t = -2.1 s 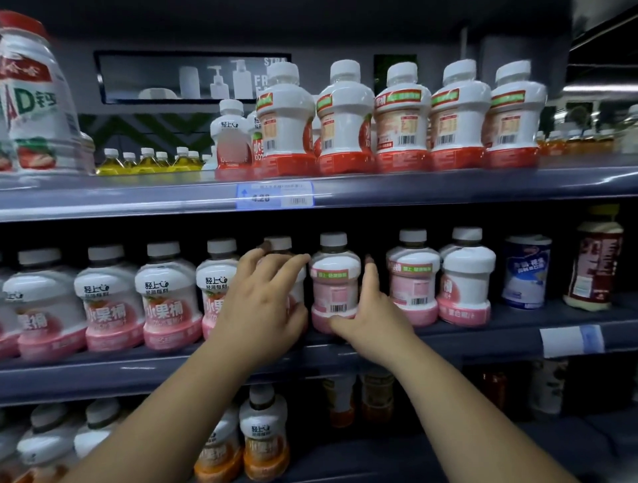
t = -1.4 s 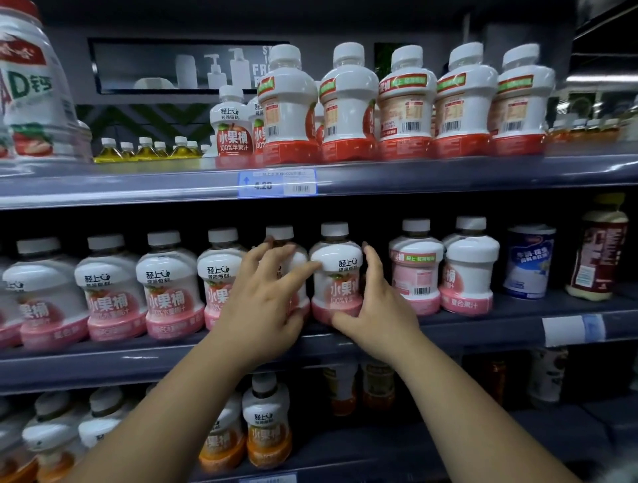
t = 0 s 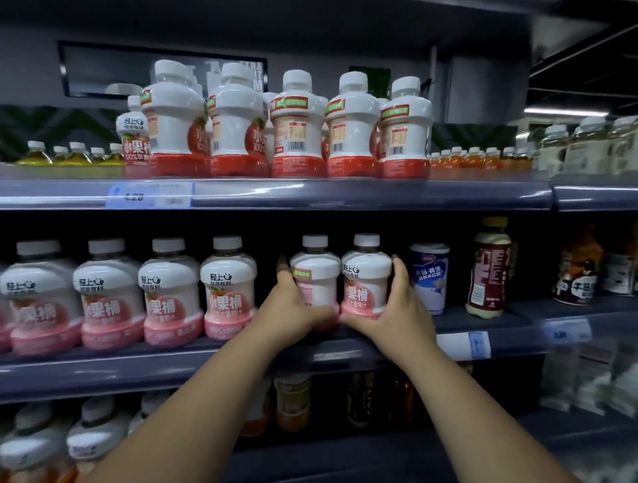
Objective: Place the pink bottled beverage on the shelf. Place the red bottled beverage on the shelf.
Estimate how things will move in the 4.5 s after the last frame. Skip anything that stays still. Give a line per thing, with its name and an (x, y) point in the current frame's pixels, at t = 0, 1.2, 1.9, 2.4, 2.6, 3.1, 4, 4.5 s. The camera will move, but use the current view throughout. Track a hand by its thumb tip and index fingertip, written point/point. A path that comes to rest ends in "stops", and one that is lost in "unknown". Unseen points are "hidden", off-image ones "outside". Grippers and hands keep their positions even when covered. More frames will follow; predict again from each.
white and pink peach juice bottle: (315, 282) (310, 286) (283, 288) stops
white and pink peach juice bottle: (366, 279) (361, 284) (334, 285) stops
white and red apple juice bottle: (175, 119) (175, 119) (175, 119) (175, 119) (175, 119) (166, 122) (71, 122) (48, 121)
white and red apple juice bottle: (238, 121) (238, 121) (238, 121) (238, 121) (238, 121) (230, 123) (142, 121) (114, 121)
left hand: (343, 311)/(285, 253) (336, 322)/(280, 251) (270, 321)/(280, 264) (230, 232)/(227, 176) (194, 166)/(172, 103) (185, 146)/(138, 94) (64, 164)/(64, 111) (50, 158)/(32, 101)
right hand: (337, 319)/(395, 254) (347, 314)/(389, 262) (319, 323)/(356, 258) (276, 238)/(288, 189) (228, 179)/(241, 123) (223, 140)/(256, 91) (112, 157)/(158, 127) (86, 146)/(128, 82)

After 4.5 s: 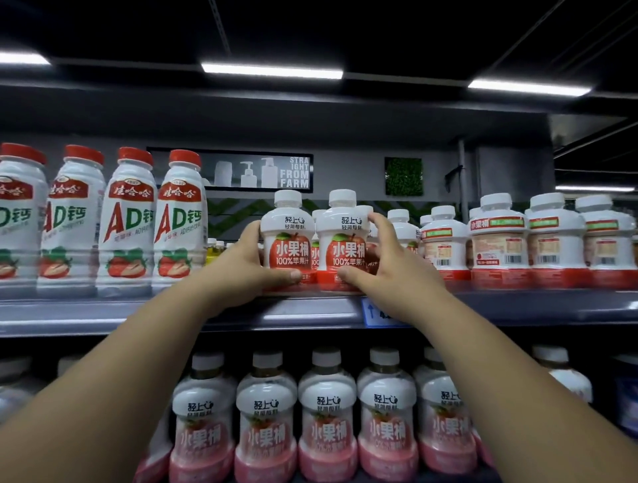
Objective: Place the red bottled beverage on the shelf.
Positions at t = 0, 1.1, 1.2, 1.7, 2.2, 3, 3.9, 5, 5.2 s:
white and red apple juice bottle: (499, 242) (504, 241) (502, 241) (471, 241) (471, 241) (420, 240) (397, 242) (405, 240) (405, 240)
white and red apple juice bottle: (555, 241) (555, 241) (555, 241) (556, 242) (523, 242) (496, 241) (452, 240) (457, 241) (457, 241)
white and red apple juice bottle: (606, 242) (606, 242) (606, 242) (606, 242) (606, 242) (606, 242) (606, 242) (592, 242) (593, 242)
left hand: (301, 276)/(279, 225) (552, 266)/(499, 205) (559, 263)/(494, 206) (522, 273)/(460, 222) (548, 264)/(445, 220) (440, 275)/(411, 223) (392, 262)/(405, 203) (594, 269)/(575, 225) (598, 272)/(581, 223)
right hand: (337, 265)/(369, 210) (591, 269)/(602, 221) (601, 264)/(623, 216) (580, 263)/(587, 227) (524, 261)/(554, 206) (506, 268)/(515, 226) (453, 265)/(469, 204) (612, 257)/(619, 222) (608, 263)/(598, 240)

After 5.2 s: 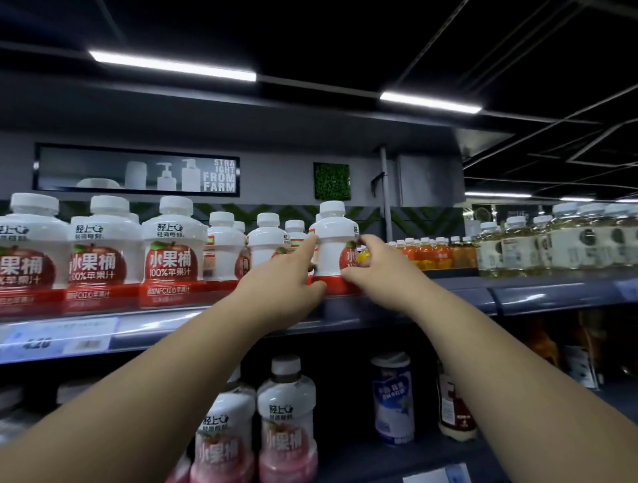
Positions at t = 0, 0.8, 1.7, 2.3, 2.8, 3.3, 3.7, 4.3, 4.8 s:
white and red apple juice bottle: (335, 247) (245, 249) (233, 249) stops
white and red apple juice bottle: (325, 246) (325, 246) (327, 248) (322, 248) (297, 248) (287, 249) stops
left hand: (322, 278)/(320, 228) (191, 277)/(172, 212) (194, 276)/(176, 217) (194, 277)/(177, 221) (193, 277)/(175, 221) (192, 278)/(174, 220) (191, 279)/(174, 220) (234, 458)/(228, 400) (238, 432)/(234, 386)
right hand: (342, 268)/(350, 245) (238, 269)/(266, 232) (334, 274)/(352, 229) (316, 283)/(336, 218) (300, 265)/(304, 218) (281, 267)/(295, 218) (278, 272)/(296, 210) (262, 466)/(312, 373) (262, 464)/(310, 375)

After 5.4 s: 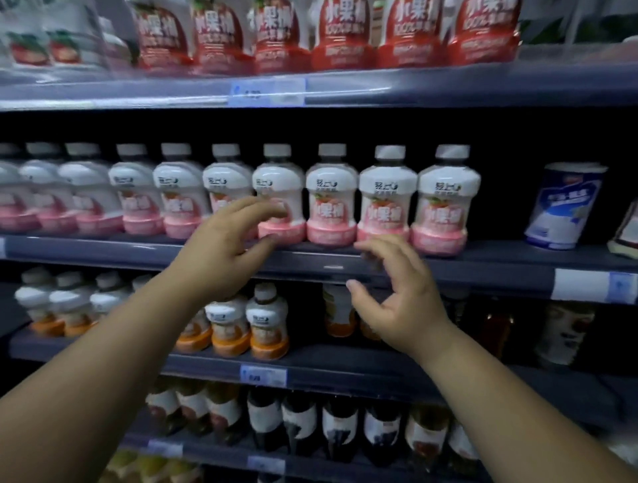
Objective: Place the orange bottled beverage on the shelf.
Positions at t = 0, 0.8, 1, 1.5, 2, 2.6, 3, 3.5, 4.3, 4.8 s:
white and orange juice bottle: (339, 310) (339, 310) (339, 310) (339, 310) (340, 301) (332, 323) stops
white and orange juice bottle: (378, 312) (378, 312) (378, 312) (378, 312) (379, 304) (378, 325) (381, 328) (376, 328) stops
left hand: (274, 236)/(283, 213) (214, 323)/(225, 284) (225, 317)/(227, 297) (262, 345)/(280, 316) (361, 328)/(333, 290) (343, 332)/(316, 295) (352, 355)/(335, 327) (346, 368)/(329, 327) (339, 361)/(319, 325) (339, 362)/(315, 333)
right hand: (351, 277)/(353, 247) (242, 325)/(275, 298) (241, 318)/(267, 301) (287, 333)/(310, 312) (358, 318)/(382, 291) (362, 345)/(395, 299) (373, 356)/(409, 315) (368, 361)/(397, 316) (363, 360)/(382, 332) (362, 359)/(382, 333)

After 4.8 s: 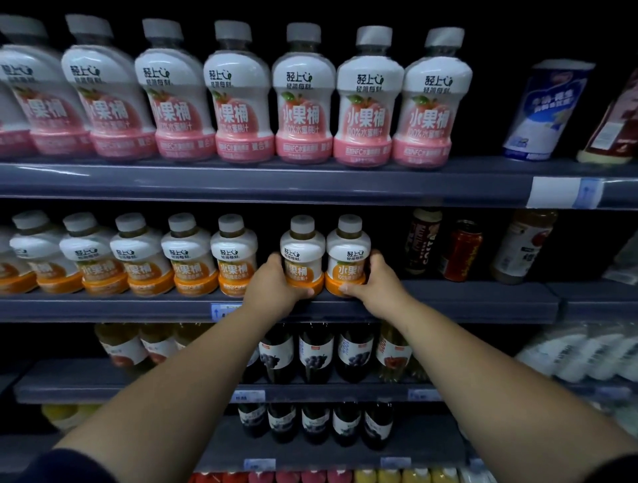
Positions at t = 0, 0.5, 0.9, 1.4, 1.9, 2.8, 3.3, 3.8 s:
white and orange juice bottle: (302, 256) (279, 256) (280, 256) (281, 254) (221, 254) hidden hidden hidden
white and orange juice bottle: (348, 256) (326, 256) (324, 256) (322, 254) (252, 268) hidden hidden hidden
left hand: (315, 291)/(289, 265) (270, 267)/(259, 245) (274, 273)/(278, 242) (283, 269)/(283, 243) (151, 151)/(147, 99) outside outside outside
right hand: (338, 287)/(357, 261) (319, 289)/(335, 259) (317, 273)/(344, 240) (320, 279)/(319, 228) (169, 154)/(158, 84) outside outside outside

